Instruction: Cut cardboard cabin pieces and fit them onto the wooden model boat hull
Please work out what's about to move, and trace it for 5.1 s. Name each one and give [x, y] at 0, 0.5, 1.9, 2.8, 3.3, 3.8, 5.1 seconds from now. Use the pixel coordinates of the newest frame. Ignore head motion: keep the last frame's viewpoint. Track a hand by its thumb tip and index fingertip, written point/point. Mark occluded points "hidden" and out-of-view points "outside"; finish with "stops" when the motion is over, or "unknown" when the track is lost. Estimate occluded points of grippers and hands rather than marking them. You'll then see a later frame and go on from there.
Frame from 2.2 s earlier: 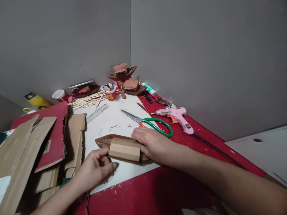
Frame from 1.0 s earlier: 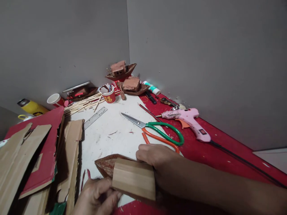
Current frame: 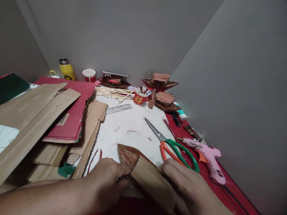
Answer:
curved cardboard cabin roof piece: [153, 184] [153, 176] [148, 170] [153, 166] [186, 191] [134, 165] [70, 180]
scissors with green and orange handles: [165, 141] [165, 141] [165, 141] [165, 141] [165, 141] [164, 136] [173, 186]
wooden model boat hull: [141, 171] [145, 171] [141, 170] [138, 159] [150, 169] [142, 180] [142, 180]
left hand: [124, 182]/[122, 191] [133, 181]/[132, 192] [144, 185]/[136, 183] [149, 179]/[141, 180] [186, 210]/[178, 190] [133, 200]/[119, 164] [54, 210]/[75, 166]
right hand: [166, 182]/[165, 188] [160, 169]/[166, 179] [161, 171]/[156, 170] [159, 173]/[150, 153] [183, 167]/[166, 148] [188, 158]/[188, 155] outside/[170, 195]

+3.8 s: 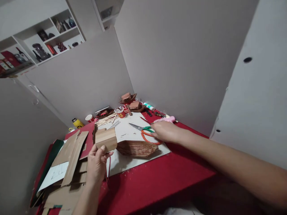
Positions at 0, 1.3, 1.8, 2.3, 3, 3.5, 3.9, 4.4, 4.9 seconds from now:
curved cardboard cabin roof piece: [106, 139] [92, 149] [88, 150] [90, 149] [93, 148] [93, 148] [91, 148] [95, 144] [121, 143]
scissors with green and orange handles: [144, 130] [151, 152] hidden hidden [145, 146] [145, 147] [144, 152] [145, 150] [147, 131]
left hand: [106, 145]/[104, 142] [90, 153]/[92, 147] [86, 155]/[89, 150] [89, 154]/[91, 149] [92, 151]/[93, 148] [91, 152]/[93, 147] [89, 153]/[91, 148] [94, 150]/[94, 146] [119, 150]/[120, 144]
right hand: [150, 133]/[152, 132] [148, 169]/[142, 153] unknown

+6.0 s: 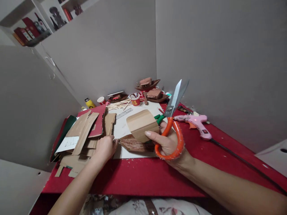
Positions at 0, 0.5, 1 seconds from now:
curved cardboard cabin roof piece: [143, 125] [141, 126] [139, 130]
left hand: [117, 140]/[116, 143] [115, 143]/[114, 145] [123, 178]/[125, 182]
right hand: [145, 130]/[147, 123] [144, 131]/[146, 123] [143, 136]/[143, 126]

